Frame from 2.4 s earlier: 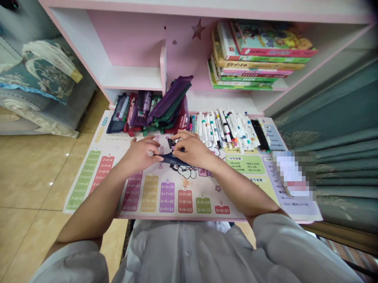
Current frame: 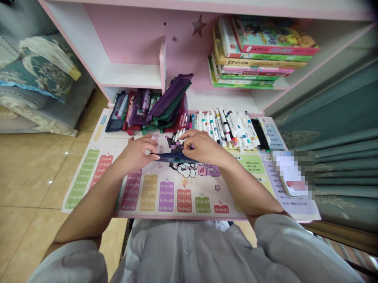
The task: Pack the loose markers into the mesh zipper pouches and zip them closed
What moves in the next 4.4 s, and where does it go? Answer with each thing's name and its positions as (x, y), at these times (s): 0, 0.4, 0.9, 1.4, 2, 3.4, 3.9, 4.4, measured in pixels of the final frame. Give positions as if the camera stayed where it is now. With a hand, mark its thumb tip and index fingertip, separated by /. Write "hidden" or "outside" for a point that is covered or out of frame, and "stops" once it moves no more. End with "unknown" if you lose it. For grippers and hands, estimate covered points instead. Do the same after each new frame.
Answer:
right hand: (186, 150)/(190, 156) (188, 150)/(191, 156) (190, 149)/(192, 154) (191, 148)/(195, 154) (194, 148)/(197, 153) (201, 149)/(204, 151) unknown

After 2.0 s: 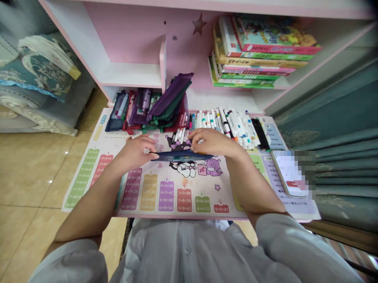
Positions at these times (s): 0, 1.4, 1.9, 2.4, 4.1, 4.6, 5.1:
left hand: (159, 156)/(154, 157) (157, 156)/(153, 158) (158, 156)/(153, 157) (158, 156)/(153, 157) (158, 156)/(152, 157) (155, 156)/(151, 157) (166, 157)/(166, 157)

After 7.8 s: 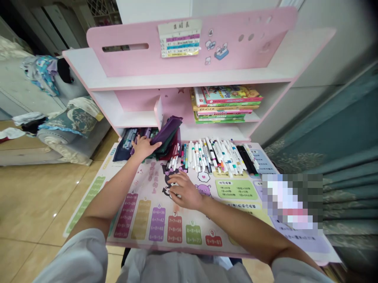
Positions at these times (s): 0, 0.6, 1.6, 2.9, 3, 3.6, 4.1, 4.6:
purple mesh pouch: (167, 130) (170, 133) (174, 186) (168, 188) (167, 188) (170, 189) stops
left hand: (161, 143)/(153, 144) (155, 145)/(153, 147) (168, 191)/(162, 188) (170, 192)/(160, 191) (170, 193)/(161, 192) (169, 192)/(161, 193) stops
right hand: (170, 191)/(170, 193) (172, 191)/(171, 192) (175, 190)/(179, 193) (165, 184)/(163, 187) (166, 184)/(164, 187) (167, 188)/(169, 191) (171, 185)/(170, 189) (172, 186)/(171, 190)

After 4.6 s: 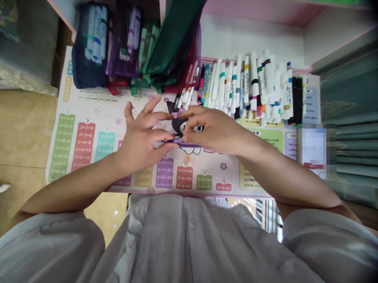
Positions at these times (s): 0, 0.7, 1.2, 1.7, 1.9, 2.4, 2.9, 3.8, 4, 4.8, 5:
purple mesh pouch: (192, 145) (193, 145) (194, 145) (196, 142) (196, 142) (200, 142) (202, 142) (206, 140) (207, 140) (210, 139) (210, 139)
right hand: (186, 136)/(185, 144) (189, 136)/(191, 144) (193, 136)/(192, 143) (197, 137)/(198, 142) (198, 137)/(200, 142) (206, 137)/(206, 143) (207, 136)/(208, 141) (218, 134)/(221, 140) (222, 134)/(224, 140) (230, 133)/(233, 138) (233, 133)/(236, 139)

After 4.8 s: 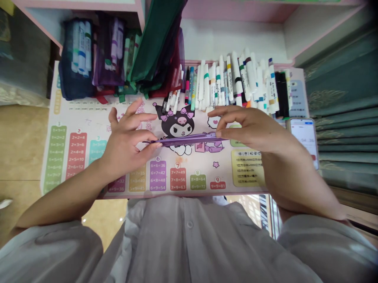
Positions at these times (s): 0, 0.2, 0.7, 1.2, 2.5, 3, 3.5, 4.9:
purple mesh pouch: (196, 139) (196, 139) (197, 139) (199, 138) (201, 138) (202, 137) (204, 137) (167, 155)
left hand: (160, 142)/(153, 148) (161, 143)/(153, 148) (162, 143)/(155, 147) (161, 142)/(152, 147) (160, 141)/(152, 146) (162, 141)/(151, 146) (160, 143)/(152, 148) (158, 133)/(150, 145)
right hand: (215, 132)/(218, 137) (217, 132)/(221, 137) (221, 132)/(226, 137) (226, 131)/(232, 137) (243, 129)/(249, 133) (251, 129)/(254, 132) unknown

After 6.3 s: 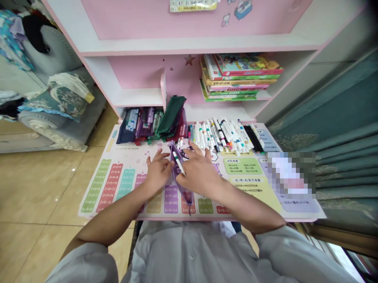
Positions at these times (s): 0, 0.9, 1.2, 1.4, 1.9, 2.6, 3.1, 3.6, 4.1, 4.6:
purple mesh pouch: (183, 181) (182, 174) stops
white marker with green band: (178, 162) (181, 171) (181, 171) (181, 171) (181, 171) (181, 171) (181, 171) (181, 171) (181, 171) hidden
white marker with red band: hidden hidden hidden hidden (188, 134) (178, 163) (181, 171) stops
pink and black marker: (190, 132) (190, 132) (190, 132) (190, 132) (190, 132) (190, 132) (190, 132) (189, 138) (188, 133) (180, 163)
right hand: (182, 173)/(182, 171) (182, 140)/(185, 143) (182, 142)/(186, 142) (183, 146)/(187, 142) (186, 143)/(187, 143) (179, 172)/(180, 166) (179, 157)/(180, 159) (188, 143)/(192, 140) (188, 142)/(189, 146) (181, 170)/(182, 169)

